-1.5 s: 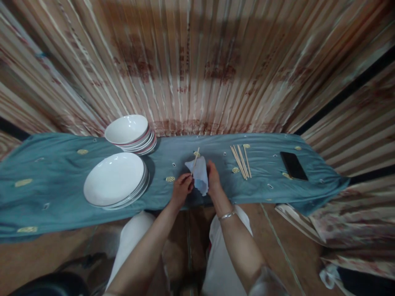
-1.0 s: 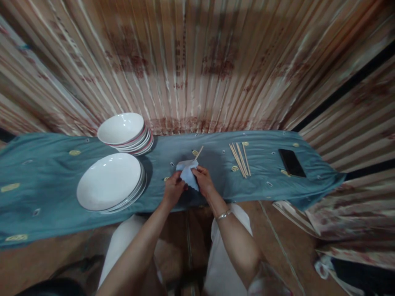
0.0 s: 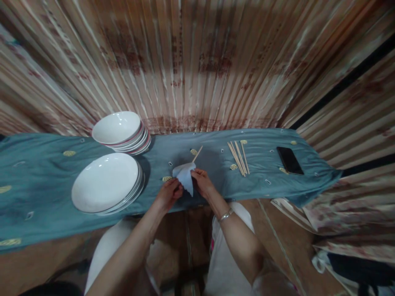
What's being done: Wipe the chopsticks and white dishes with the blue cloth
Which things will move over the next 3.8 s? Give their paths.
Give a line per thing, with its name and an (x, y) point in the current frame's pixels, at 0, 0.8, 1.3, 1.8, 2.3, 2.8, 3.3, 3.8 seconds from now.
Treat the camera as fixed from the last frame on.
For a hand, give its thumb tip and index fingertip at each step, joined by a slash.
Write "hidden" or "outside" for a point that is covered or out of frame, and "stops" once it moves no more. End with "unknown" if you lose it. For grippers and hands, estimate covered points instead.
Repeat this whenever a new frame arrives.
light blue cloth: (185, 176) (190, 172) (193, 170) (189, 175) (205, 163) (193, 170) (190, 177) (193, 190)
wooden chopstick: (191, 164) (196, 173) (196, 164) (195, 162) (196, 173) (198, 162) (196, 158) (186, 163)
left hand: (184, 180)/(180, 185) (189, 184)/(187, 188) (187, 181)/(187, 185) (188, 182)/(184, 183) (190, 185)/(187, 190) (190, 183)/(188, 187) (185, 180)/(183, 182) (191, 173)/(188, 172)

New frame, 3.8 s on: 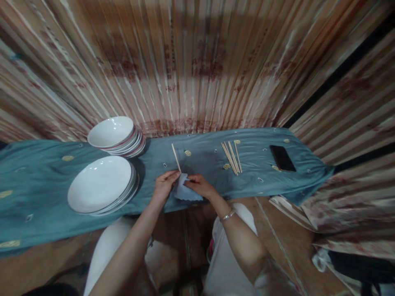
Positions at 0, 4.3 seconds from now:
light blue cloth: (185, 189) (173, 195)
right hand: (181, 183)/(186, 188) (173, 178)/(176, 189)

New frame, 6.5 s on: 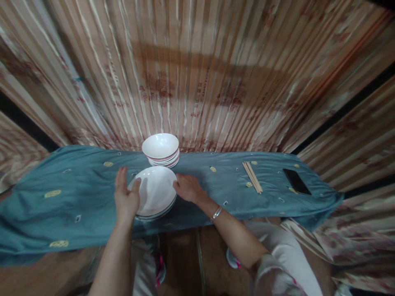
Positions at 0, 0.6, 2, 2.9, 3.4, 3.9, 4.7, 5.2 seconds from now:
light blue cloth: hidden (194, 200) (193, 202) (235, 194) (220, 175) (212, 179) (211, 175) (217, 174)
plain white plate: (154, 190) (163, 191) (165, 190) (208, 180) (210, 183) (209, 185) (220, 194) (216, 191)
right hand: (176, 181)/(177, 182) (189, 181)/(189, 187) (189, 181)/(189, 188) (228, 175)/(226, 180) (223, 180)/(220, 166) (219, 192)/(210, 186) (211, 190)/(205, 179) (218, 184)/(214, 176)

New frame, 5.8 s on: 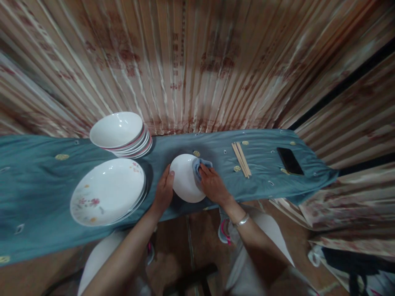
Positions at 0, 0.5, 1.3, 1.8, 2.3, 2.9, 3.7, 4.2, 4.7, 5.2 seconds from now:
light blue cloth: (199, 168) (203, 177) (180, 184) (181, 166) (192, 159) (205, 168) (190, 185) (187, 170) (201, 174) (196, 200)
right hand: (201, 179)/(195, 171) (201, 185)/(200, 185) (183, 196)/(173, 190) (177, 181)/(174, 169) (190, 169)/(188, 160) (204, 178)/(201, 174) (191, 198)/(185, 191) (187, 185)/(184, 174) (198, 184)/(197, 181) (193, 198)/(195, 197)

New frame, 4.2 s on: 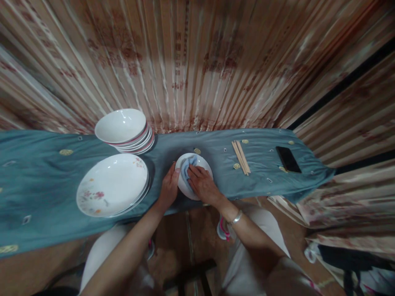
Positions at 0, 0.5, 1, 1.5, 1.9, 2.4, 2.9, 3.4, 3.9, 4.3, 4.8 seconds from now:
light blue cloth: (188, 166) (201, 170) (196, 195) (181, 182) (180, 166) (186, 159) (199, 159) (205, 169) (207, 193) (195, 200) (182, 188)
right hand: (188, 180)/(185, 170) (198, 180)/(197, 177) (194, 193)/(196, 192) (184, 190)/(176, 179) (180, 176)/(177, 161) (187, 162)/(188, 153) (199, 163)/(199, 157) (207, 174)/(206, 169) (206, 192)/(203, 189) (191, 201)/(187, 194) (179, 188)/(176, 184)

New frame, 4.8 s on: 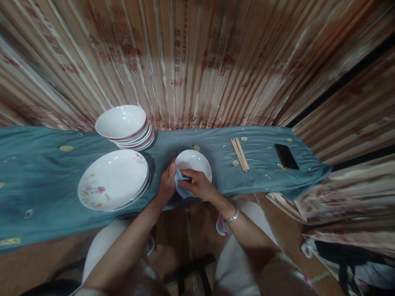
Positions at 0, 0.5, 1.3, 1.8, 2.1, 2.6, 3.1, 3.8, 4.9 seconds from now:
light blue cloth: (181, 183) (182, 163) (194, 176) (186, 175) (184, 169) (195, 171) (204, 186) (213, 181) (217, 178)
left hand: (173, 163)/(180, 160) (176, 165)/(180, 159) (176, 165)/(180, 159) (176, 165)/(180, 159) (177, 167)/(179, 159) (177, 166)/(180, 160) (175, 165)/(180, 162) (172, 168)/(178, 168) (202, 185)/(204, 177)
right hand: (178, 183)/(175, 180) (180, 168)/(178, 158) (195, 183)/(191, 177) (186, 185)/(180, 176) (186, 176)/(182, 168) (198, 177)/(193, 170) (201, 184)/(202, 187) (212, 185)/(205, 171) (213, 182)/(213, 179)

